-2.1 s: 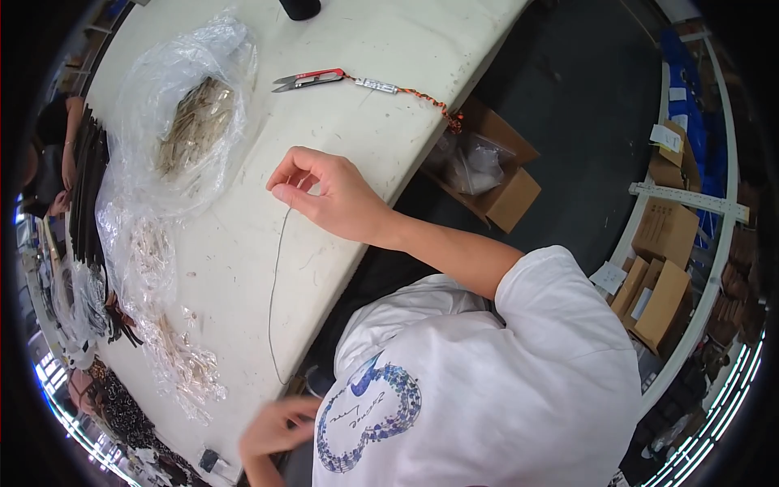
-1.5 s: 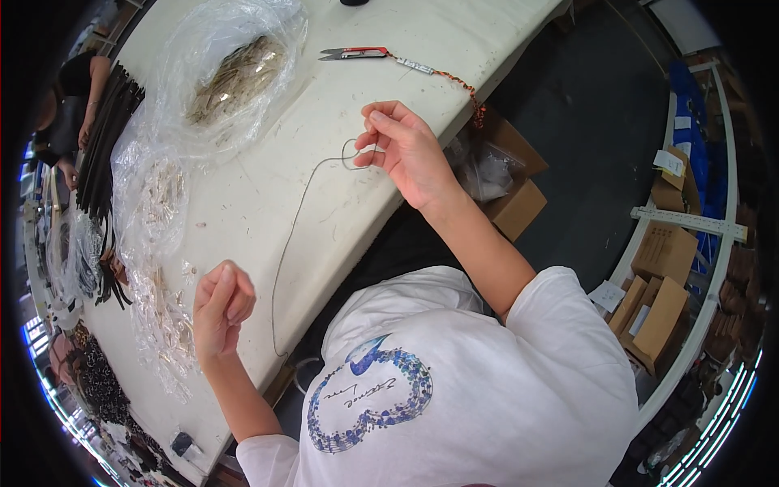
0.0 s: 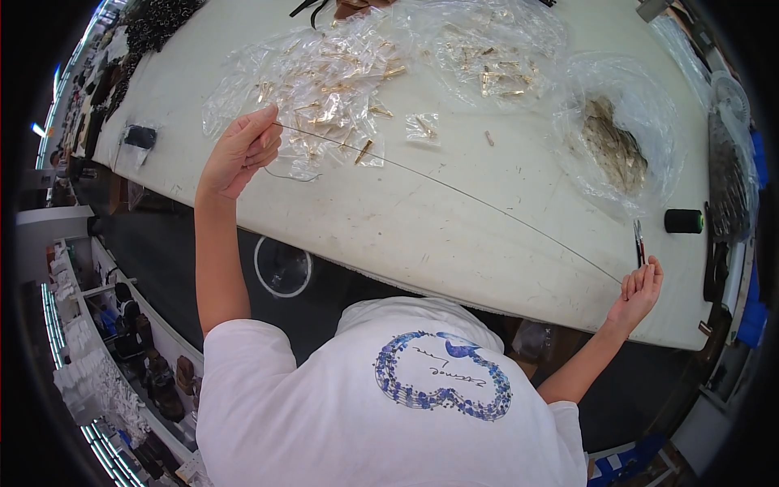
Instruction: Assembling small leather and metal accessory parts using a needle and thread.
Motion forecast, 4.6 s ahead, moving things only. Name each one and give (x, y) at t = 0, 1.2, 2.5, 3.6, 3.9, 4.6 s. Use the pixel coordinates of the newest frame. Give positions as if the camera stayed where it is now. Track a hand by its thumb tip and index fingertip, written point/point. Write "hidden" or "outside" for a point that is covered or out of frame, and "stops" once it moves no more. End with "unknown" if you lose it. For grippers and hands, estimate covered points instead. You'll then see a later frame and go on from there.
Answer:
dark thread with needle: (456, 190) (529, 261) (525, 260) (522, 256) (520, 255) (511, 256)
small clear plastic packet: (422, 128) (511, 156) (518, 158) stops
slender gold metal clasp: (422, 125) (511, 156) hidden hidden hidden hidden
left hand: (271, 108)/(258, 143) (499, 155)/(506, 148) (501, 172)/(518, 153) (498, 173)/(510, 161) stops
right hand: (654, 264)/(650, 256) (536, 164)/(527, 164) (521, 163)/(518, 170) (514, 171)/(513, 178) stops

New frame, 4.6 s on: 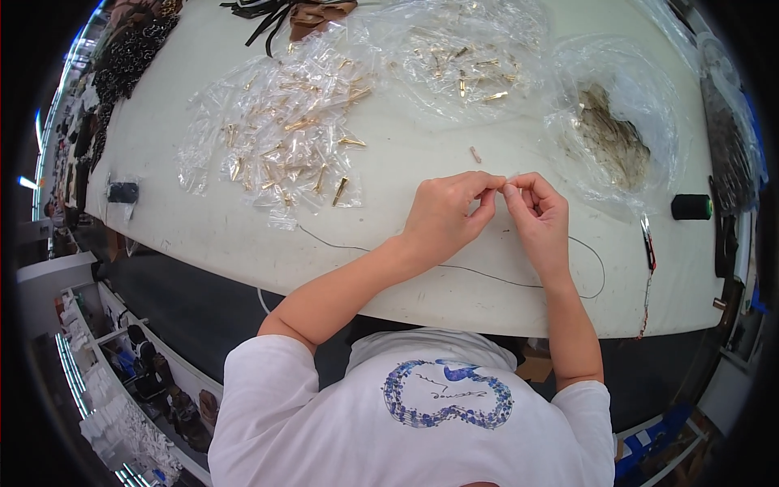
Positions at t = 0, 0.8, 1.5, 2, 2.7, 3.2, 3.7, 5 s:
small clear plastic packet: (508, 181) (508, 175) (506, 181) (513, 175) (505, 182) (498, 195) (504, 186) (478, 184)
left hand: (489, 194)/(499, 181) (489, 194)/(499, 179) (485, 192)/(494, 181) (490, 191)/(507, 175) (492, 198)/(499, 180) (491, 199)/(502, 182) (483, 194)/(491, 187) (470, 194)/(473, 189)
right hand: (508, 190)/(506, 192) (504, 189)/(507, 190) (505, 191)/(504, 194) (507, 189)/(506, 191) (502, 195)/(506, 203) (499, 202)/(507, 208) (499, 192)/(501, 196) (500, 200)/(498, 190)

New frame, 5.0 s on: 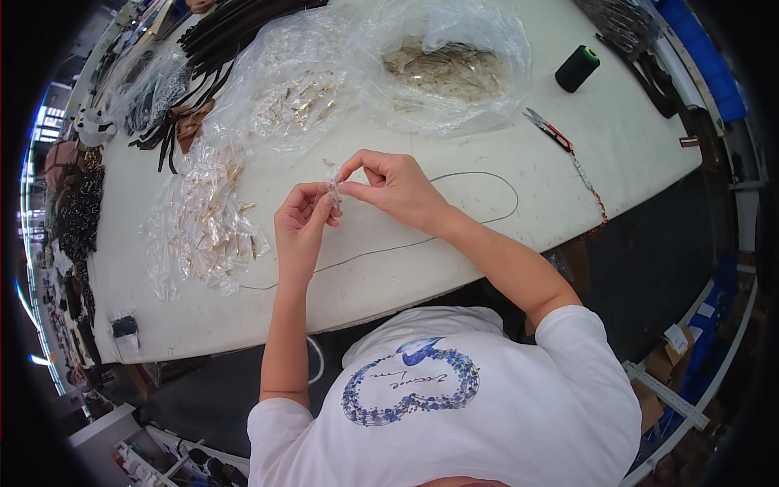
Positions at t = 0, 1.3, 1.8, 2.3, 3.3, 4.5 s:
dark thread with needle: (416, 243) (408, 252) (358, 257) (370, 254) stops
small clear plastic packet: (332, 185) (347, 179) (339, 179) stops
slender gold metal clasp: (333, 191) (407, 195) (345, 221) (354, 232) (326, 228) (341, 203)
small pale pink strip: (329, 163) (329, 163) (329, 163) (329, 163) (329, 163) (345, 219)
left hand: (328, 196)/(332, 191) (347, 221)/(339, 189) (348, 233)/(357, 226) (354, 248)/(353, 239) (328, 246)/(333, 247) (339, 220)/(347, 227)
right hand: (351, 187)/(348, 180) (424, 207)/(421, 205) (361, 229)/(355, 230) (361, 230)/(354, 228) (335, 194)/(339, 194) (353, 220)/(353, 209)

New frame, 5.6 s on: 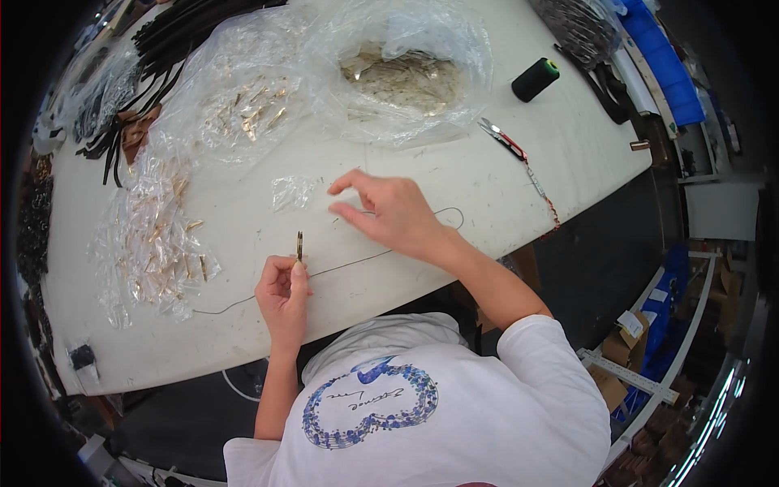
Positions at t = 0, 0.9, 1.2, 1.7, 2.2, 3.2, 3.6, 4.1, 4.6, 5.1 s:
dark thread with needle: (363, 259) (418, 240) (411, 246) (370, 259) (361, 261) (368, 261) (365, 260) (439, 239) stops
slender gold metal clasp: (299, 247) (296, 241) (273, 236) (305, 211) (300, 225) (336, 249) (336, 247) (318, 246) stops
translucent triangular piece: hidden hidden (408, 60) (321, 220) (322, 232) (335, 241) (334, 240) (319, 230) (323, 234) (326, 233)
left hand: (303, 265)/(304, 271) (294, 257)/(297, 261) (272, 256)/(279, 259) (304, 238)/(309, 234) (295, 246)/(308, 251) (327, 261)/(328, 250) (324, 258)/(325, 251) (298, 258)/(309, 253) (303, 264)/(308, 264) (306, 261)/(311, 263)
right hand: (341, 204)/(343, 195) (427, 60)/(430, 59) (423, 60)/(425, 64) (344, 215)/(352, 216) (338, 218)/(339, 223) (348, 233)/(346, 235) (351, 231)/(345, 236) (359, 246)/(343, 236) (347, 260)/(337, 250) (349, 259)/(339, 252)

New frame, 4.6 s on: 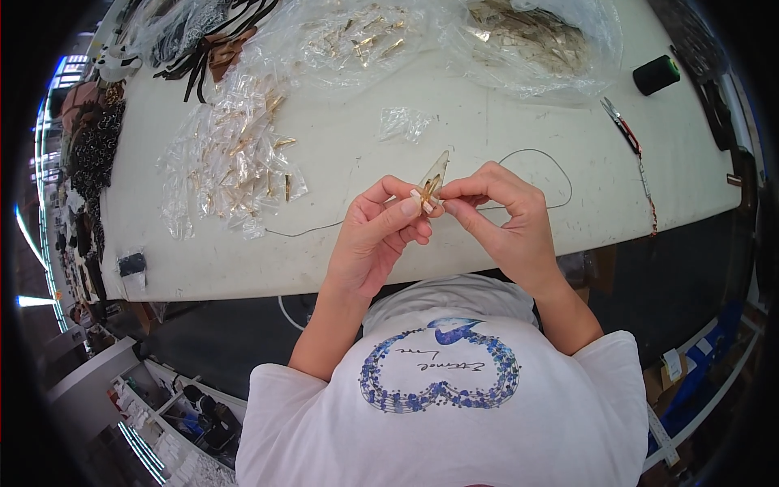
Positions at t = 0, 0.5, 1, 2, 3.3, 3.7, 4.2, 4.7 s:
dark thread with needle: (557, 206) (558, 207) (559, 207) (559, 209) (531, 220) (525, 219) (537, 212) (541, 211)
slender gold metal clasp: (430, 190) (431, 188) (432, 189) (451, 207) (403, 210) (402, 208) (411, 221) (416, 223)
small pale pink strip: (422, 201) (424, 201) (423, 202) (441, 214) hidden hidden hidden hidden
translucent triangular piece: (436, 172) (438, 172) (437, 175) (459, 200) hidden hidden (429, 199) (436, 206)
left hand: (407, 200)/(412, 201) (409, 198)/(414, 201) (410, 200)/(414, 202) (434, 217)/(434, 210) (402, 212)/(400, 208) (394, 209)/(394, 204) (403, 218)/(403, 215) (405, 220)/(405, 216)
right hand: (455, 206)/(447, 192) (457, 206)/(449, 195) (457, 204)/(448, 194) (462, 213)/(456, 205) (414, 206)/(407, 209) (405, 207)/(402, 203) (414, 216)/(414, 213) (417, 221)/(417, 213)

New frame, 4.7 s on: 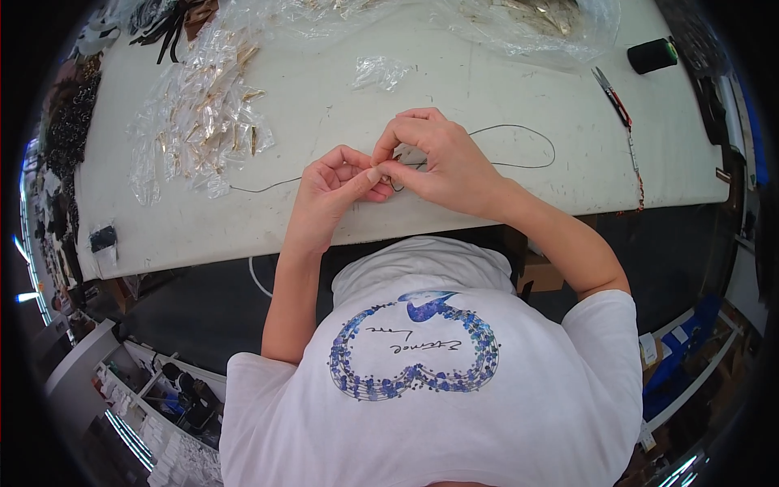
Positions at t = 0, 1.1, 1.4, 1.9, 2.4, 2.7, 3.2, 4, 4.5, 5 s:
dark thread with needle: (526, 167) (541, 170) (549, 163) (451, 156) (432, 111) (454, 126) (475, 147) (576, 140) stops
slender gold metal clasp: (388, 174) (407, 173) (414, 165) (399, 147) (228, 101) (232, 95) (258, 85) (362, 77) (392, 93) (393, 93)
small pale pink strip: hidden hidden (413, 161) (380, 151) (332, 130) (302, 119) (253, 103) (350, 92) (378, 102) (379, 102)
translucent triangular piece: (410, 156) hidden hidden (410, 136) (230, 85) (232, 83) (261, 71) (371, 62) (405, 78) (406, 78)
left hand: (376, 170)/(376, 168) (398, 171)/(399, 163) (412, 173)/(409, 162) (377, 155)/(379, 147) (221, 122)/(228, 109) (224, 118)/(235, 103) (241, 112)/(250, 100) (336, 97)/(346, 86) (368, 106)/(372, 95) (371, 105)/(372, 94)
right hand: (389, 171)/(389, 163) (417, 175)/(418, 172) (431, 169)/(433, 168) (555, 72)/(534, 61) (703, 184)/(699, 165) (708, 213)/(708, 198) (698, 243)/(699, 236) (416, 138)/(415, 107) (407, 138)/(419, 111) (408, 136)/(415, 113)

